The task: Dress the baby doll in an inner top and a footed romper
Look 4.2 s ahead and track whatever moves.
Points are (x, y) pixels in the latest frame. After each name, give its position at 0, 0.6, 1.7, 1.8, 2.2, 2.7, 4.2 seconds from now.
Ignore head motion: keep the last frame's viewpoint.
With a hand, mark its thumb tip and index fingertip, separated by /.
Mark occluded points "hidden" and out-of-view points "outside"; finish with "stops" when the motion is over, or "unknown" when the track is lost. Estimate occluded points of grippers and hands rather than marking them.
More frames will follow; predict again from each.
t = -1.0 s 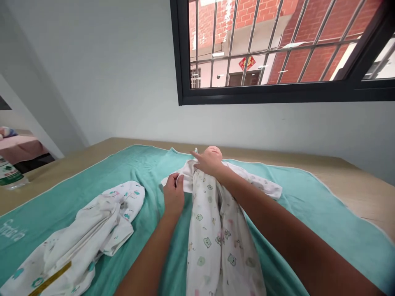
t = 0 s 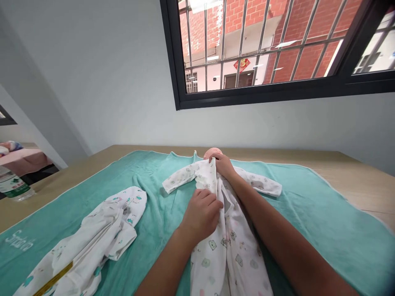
white patterned baby top: (211, 178) (214, 178) (224, 179) (221, 179) (220, 178) (217, 180) (216, 184)
left hand: (216, 207)/(221, 211) (211, 202)/(218, 202) unknown
right hand: (215, 161)/(211, 163) (226, 165)/(220, 164) (252, 211)/(261, 213) (252, 213)/(259, 216) (274, 205)/(259, 202) (285, 185)/(280, 182) (209, 188)/(211, 172)

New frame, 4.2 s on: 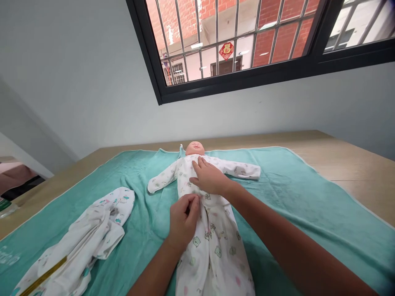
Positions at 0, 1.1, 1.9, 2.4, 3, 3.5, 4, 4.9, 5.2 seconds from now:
left hand: (196, 199)/(200, 201) (196, 189)/(196, 184) (198, 178)/(193, 187) (199, 177)/(194, 186) (204, 179)/(198, 186) (200, 179)/(196, 189) (198, 180)/(200, 176) (197, 165)/(199, 168) (200, 167)/(199, 171)
right hand: (192, 178)/(193, 163) (198, 194)/(200, 194) (204, 182)/(204, 184) (204, 182)/(202, 181) (206, 184)/(202, 182) (205, 182)/(203, 181) (207, 179)/(206, 182) (194, 162)/(202, 168) (198, 165)/(205, 170)

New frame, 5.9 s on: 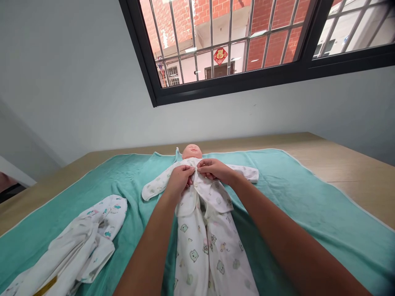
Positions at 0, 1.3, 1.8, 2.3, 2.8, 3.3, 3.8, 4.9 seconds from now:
right hand: (199, 171)/(199, 171) (196, 166)/(199, 170) (197, 165)/(200, 170) (197, 166)/(199, 171) (197, 167)/(196, 169) (194, 170)/(189, 167) (193, 162)/(199, 171) (194, 167)/(196, 171)

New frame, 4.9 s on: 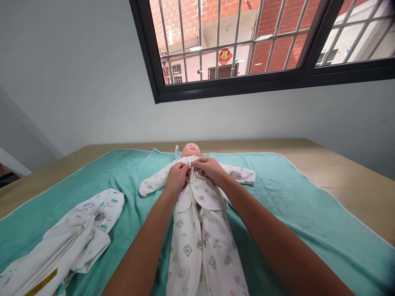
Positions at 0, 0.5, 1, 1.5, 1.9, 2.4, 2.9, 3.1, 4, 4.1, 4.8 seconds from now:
left hand: (191, 167)/(189, 172) (190, 165)/(188, 171) (191, 165)/(189, 172) (193, 166)/(190, 172) (189, 172)/(189, 173) (189, 169)/(189, 170) (190, 168)/(184, 164) (189, 170)/(185, 163) (186, 164)/(189, 162) (187, 160)/(190, 161) (193, 157)/(193, 159)
right hand: (192, 165)/(195, 169) (194, 163)/(196, 170) (196, 170)/(192, 167) (193, 170)/(190, 169) (190, 171)/(189, 169) (191, 171)/(191, 168) (192, 171)/(189, 167) (195, 163)/(194, 161) (196, 161)/(198, 163) (197, 160)/(198, 162) (195, 157)/(196, 159)

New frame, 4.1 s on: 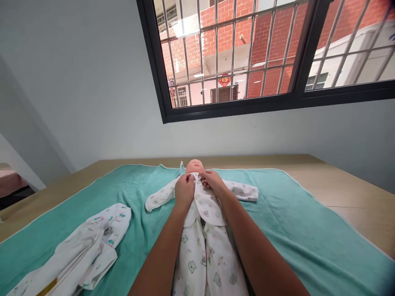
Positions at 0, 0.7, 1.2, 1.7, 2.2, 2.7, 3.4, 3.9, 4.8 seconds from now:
right hand: (200, 175)/(201, 177) (198, 173)/(199, 175) (199, 172)/(200, 173) (199, 171)/(199, 171) (199, 173)/(199, 172) (198, 174)/(195, 172) (196, 175)/(194, 174) (195, 175)/(194, 171) (205, 162)/(203, 169)

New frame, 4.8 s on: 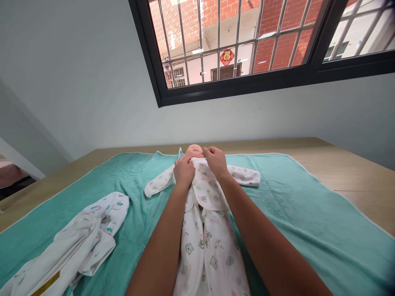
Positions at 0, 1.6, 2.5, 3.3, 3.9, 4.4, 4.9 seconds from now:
right hand: (205, 149)/(203, 156) (232, 208)/(234, 210) (218, 211)/(216, 205) (218, 226)/(209, 225) (257, 187)/(254, 182) (259, 185)/(257, 187) (258, 186)/(257, 187)

